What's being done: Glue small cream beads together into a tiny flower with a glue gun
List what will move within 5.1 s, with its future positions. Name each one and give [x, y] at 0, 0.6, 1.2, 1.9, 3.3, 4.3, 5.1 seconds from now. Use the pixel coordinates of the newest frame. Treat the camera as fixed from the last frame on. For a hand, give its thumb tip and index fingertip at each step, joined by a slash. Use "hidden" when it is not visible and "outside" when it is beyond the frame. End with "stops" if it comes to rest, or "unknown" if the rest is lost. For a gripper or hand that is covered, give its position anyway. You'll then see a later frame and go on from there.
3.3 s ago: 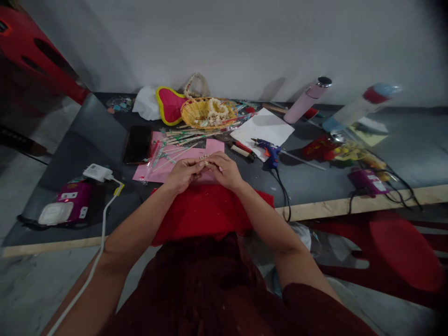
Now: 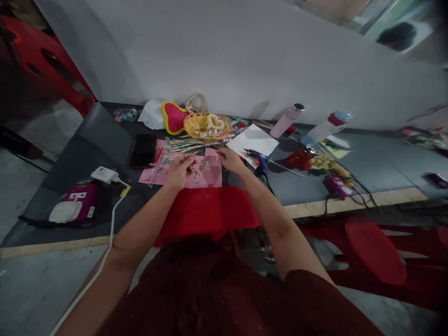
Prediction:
tiny cream bead flower on a thin stem: [194, 158] [195, 156] [197, 158] [197, 160] [206, 166] [207, 166] [209, 164]
left hand: [196, 158]/[195, 157] [196, 159]/[195, 157] [198, 160]/[198, 160] [199, 162]/[200, 161] [205, 169]/[207, 166] [209, 169]/[208, 171] [208, 168]/[208, 164]
right hand: [221, 156]/[216, 153] [216, 159]/[212, 158] [228, 163]/[224, 164] [236, 163]/[233, 168] [248, 170]/[243, 166] [210, 166]/[206, 167] [215, 166]/[210, 165]

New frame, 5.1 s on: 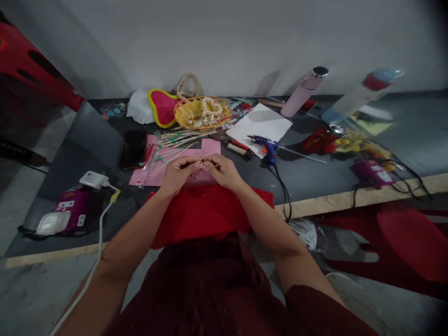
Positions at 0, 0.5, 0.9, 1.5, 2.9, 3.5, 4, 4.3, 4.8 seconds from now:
blue hot glue gun: [267, 147] [267, 147] [267, 147] [267, 147] [267, 147] [267, 147] [273, 141] [252, 140] [221, 156]
tiny cream bead flower on a thin stem: [201, 160] [186, 153] [187, 154] [185, 151] [185, 151] [187, 154] [185, 153] [184, 153] [188, 149]
left hand: [199, 165]/[199, 160] [185, 157]/[183, 154] [186, 158]/[184, 155] [184, 156]/[183, 151] [185, 156]/[184, 152] [186, 157]/[186, 153] [185, 155]/[185, 155] [185, 156]/[185, 152] [187, 156]/[186, 150]
right hand: [208, 162]/[204, 160] [210, 168]/[201, 165] [236, 146]/[230, 142] [228, 157]/[225, 156] [237, 160]/[231, 155] [274, 163]/[276, 163] [273, 145]/[273, 152] [248, 152]/[247, 146] [226, 163]/[223, 161]

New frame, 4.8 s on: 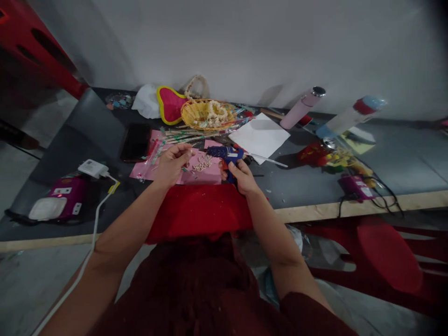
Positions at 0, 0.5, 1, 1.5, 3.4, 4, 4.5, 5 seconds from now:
blue hot glue gun: [227, 157] [224, 158] [223, 157] [222, 158] hidden [268, 151] stops
tiny cream bead flower on a thin stem: [194, 147] [196, 152] [195, 152] [196, 153] [191, 147] [195, 151] [200, 156] [200, 156]
left hand: [193, 153]/[192, 148] [195, 156]/[194, 152] [196, 156]/[195, 153] [196, 156]/[195, 152] [191, 152]/[187, 148] [195, 155]/[193, 150] [200, 158]/[198, 156] [201, 158]/[200, 157]

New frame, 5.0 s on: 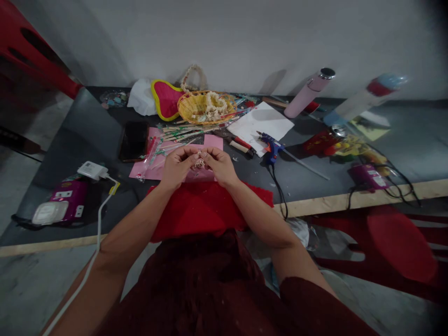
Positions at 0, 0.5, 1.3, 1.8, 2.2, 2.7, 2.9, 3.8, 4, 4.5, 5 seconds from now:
right hand: [203, 153]/[200, 155] [203, 153]/[200, 155] [207, 163]/[204, 163] [205, 155]/[204, 156] [203, 156]/[203, 157] stops

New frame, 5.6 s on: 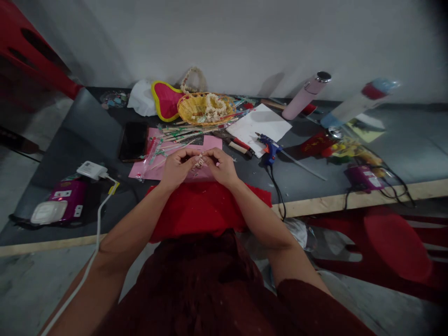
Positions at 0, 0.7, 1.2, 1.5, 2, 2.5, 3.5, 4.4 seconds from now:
tiny cream bead flower on a thin stem: [200, 156] [193, 150] [195, 150] [194, 150] [193, 149] [194, 150] [200, 154] [199, 155]
left hand: [200, 158]/[200, 154] [192, 151]/[191, 147] [193, 153]/[191, 148] [194, 153]/[192, 148] [192, 151]/[190, 147] [193, 152]/[191, 147] [200, 157]/[199, 153] [200, 157]/[199, 153]
right hand: [204, 158]/[202, 157] [215, 154]/[211, 152] [241, 150]/[238, 148] [279, 157]/[278, 154] [213, 166]/[209, 164] [205, 158]/[202, 159] stops

